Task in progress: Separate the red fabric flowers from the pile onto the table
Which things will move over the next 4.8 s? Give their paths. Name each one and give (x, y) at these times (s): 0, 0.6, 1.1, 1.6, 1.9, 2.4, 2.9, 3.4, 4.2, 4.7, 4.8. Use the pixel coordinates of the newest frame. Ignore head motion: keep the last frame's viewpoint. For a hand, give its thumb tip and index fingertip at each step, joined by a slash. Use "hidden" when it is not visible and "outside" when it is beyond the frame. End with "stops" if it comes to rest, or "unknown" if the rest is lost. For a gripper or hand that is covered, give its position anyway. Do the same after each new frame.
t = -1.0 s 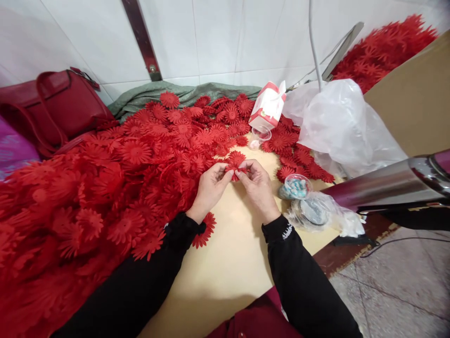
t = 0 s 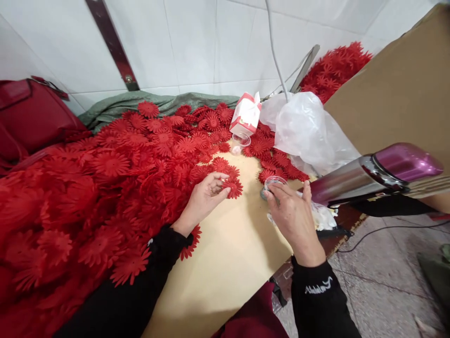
stack of red fabric flowers: (231, 183) (229, 179) (237, 193) (230, 189) (230, 191) (235, 192) stops
left hand: (229, 189)/(226, 179) (227, 187)/(228, 180) (232, 191)/(233, 185) (230, 185)/(229, 186) (228, 187)/(226, 179) (234, 195)/(231, 181) (235, 197)/(232, 182) (231, 192)/(228, 181) (233, 193)/(228, 193) (235, 193)/(230, 190) (237, 196)/(232, 189)
right hand: (269, 191)/(264, 187) (232, 213)/(223, 198) (237, 195)/(239, 185) (230, 200)/(232, 183) (232, 196)/(231, 187) (233, 196)/(234, 194) (234, 196)/(237, 191) (230, 197)/(230, 185) (231, 198)/(227, 196) (235, 196)/(235, 192) (237, 194)/(236, 193)

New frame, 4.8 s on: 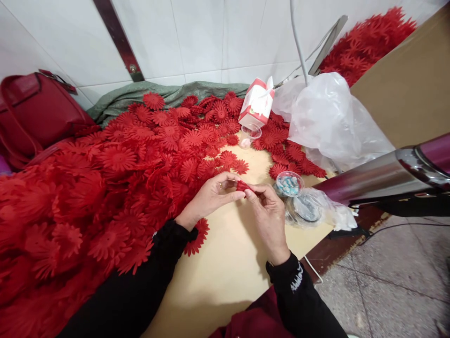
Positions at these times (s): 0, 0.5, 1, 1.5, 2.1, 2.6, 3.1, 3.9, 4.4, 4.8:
stack of red fabric flowers: (243, 188) (243, 189) (244, 189) (242, 189) (243, 184) (241, 183) (239, 182) (241, 167) (225, 164) (228, 164)
left hand: (245, 193)/(240, 185) (245, 193)/(236, 190) (243, 192)/(240, 194) (240, 187)/(236, 194) (241, 189)/(240, 188) (242, 186)/(241, 191) (229, 180)/(227, 184) (237, 185)/(233, 181) (226, 168)/(222, 175) (230, 171)/(224, 168)
right hand: (246, 191)/(244, 189) (250, 189)/(246, 189) (251, 188)/(247, 195) (249, 187)/(246, 194) (242, 190)/(245, 186) (242, 190)/(243, 185) (255, 187)/(251, 190) (251, 162)/(251, 168) (232, 167)/(235, 152) (231, 170)/(233, 158)

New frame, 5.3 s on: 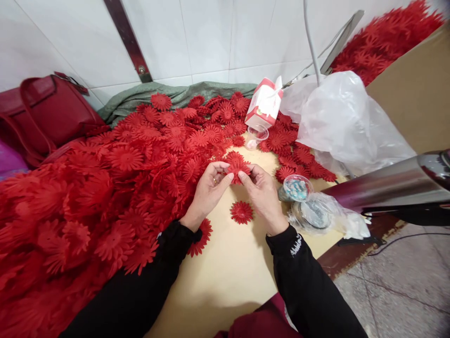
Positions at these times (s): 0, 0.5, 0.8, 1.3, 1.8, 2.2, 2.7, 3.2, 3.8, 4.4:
stack of red fabric flowers: (236, 166) (235, 166) (236, 166) (206, 164) (201, 168) (233, 169) (232, 171) (230, 166) (233, 168) (205, 163)
red fabric flower: hidden hidden hidden (244, 174) (244, 173) (222, 212) stops
left hand: (234, 175)/(229, 168) (234, 178)/(237, 172) (234, 179)/(235, 178) (207, 160)/(206, 162) (209, 172)/(209, 160) (230, 174)/(230, 173) (233, 174)/(231, 173) (233, 173)/(222, 183) (234, 173)/(228, 181) (202, 157)/(203, 165)
right hand: (238, 170)/(238, 172) (237, 171)/(240, 178) (235, 173)/(242, 182) (245, 166)/(248, 173) (246, 166)/(249, 167) (238, 170)/(240, 168) (231, 177)/(241, 164) (233, 178)/(231, 170) (251, 166)/(255, 168) (234, 174)/(233, 175)

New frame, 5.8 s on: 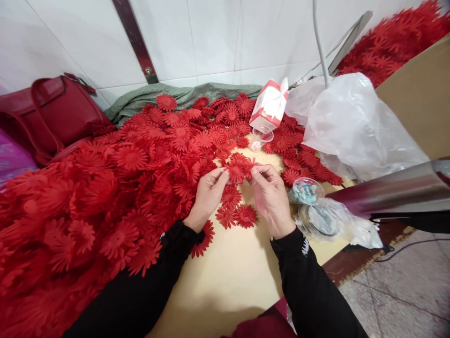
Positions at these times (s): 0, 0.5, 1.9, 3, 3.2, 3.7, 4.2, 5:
stack of red fabric flowers: (238, 169) (222, 163) (238, 168) (221, 162) (221, 161) (236, 167) stops
red fabric flower: hidden (256, 165) (231, 197) (231, 197) (231, 197) hidden hidden hidden
left hand: (233, 170)/(232, 180) (218, 165)/(217, 171) (239, 174)/(239, 183) (217, 164)/(217, 171) (216, 164)/(217, 171) (236, 172)/(233, 179) (239, 173)/(240, 178) (238, 175)/(237, 178)
right hand: (253, 169)/(257, 172) (273, 160)/(260, 170) (242, 175)/(240, 175) (268, 160)/(257, 168) (253, 167)/(249, 171) (242, 174)/(241, 170) (246, 172)/(242, 175) (246, 173)/(241, 180)

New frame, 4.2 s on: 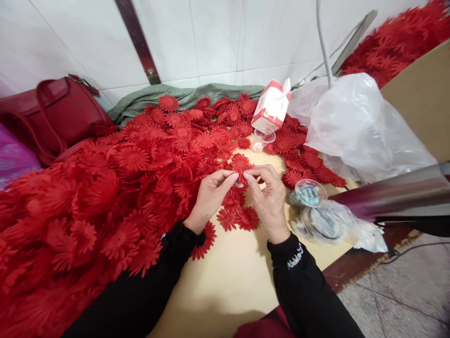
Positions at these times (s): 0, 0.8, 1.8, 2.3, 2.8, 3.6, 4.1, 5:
stack of red fabric flowers: (239, 169) (239, 168) (234, 164) (240, 168) (240, 168) (239, 168) (240, 168) (225, 163)
left hand: (240, 175)/(242, 179) (239, 176)/(238, 179) (226, 168)/(225, 172) (240, 176)/(240, 178) (237, 175)/(237, 180) (232, 170)/(230, 175) (238, 175)/(239, 178) (220, 165)/(214, 171)
right hand: (248, 173)/(244, 176) (248, 175)/(243, 181) (242, 178)/(246, 178) (245, 175)/(243, 172) (253, 171)/(251, 179) (246, 175)/(249, 172) (250, 173)/(247, 177) (275, 160)/(258, 180)

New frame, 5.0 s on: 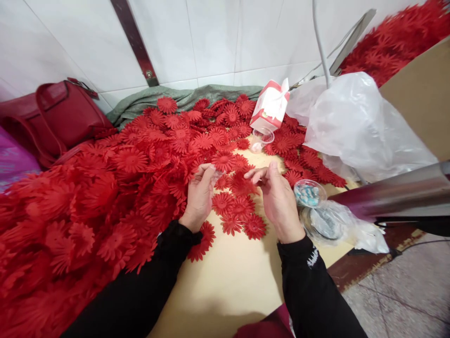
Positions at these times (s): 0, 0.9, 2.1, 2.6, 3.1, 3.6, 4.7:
stack of red fabric flowers: (224, 164) (238, 170) (239, 169) (238, 170) (222, 163) (221, 162) (236, 168)
left hand: (218, 167)/(212, 173) (231, 174)/(231, 178) (241, 181)/(239, 179) (240, 177)/(240, 183) (223, 169)/(220, 173) (220, 166)/(216, 168) (237, 175)/(234, 178)
right hand: (273, 161)/(256, 181) (249, 173)/(247, 176) (246, 176)/(240, 179) (246, 176)/(241, 183) (262, 168)/(259, 173) (241, 181)/(236, 182) (239, 180)/(236, 174)

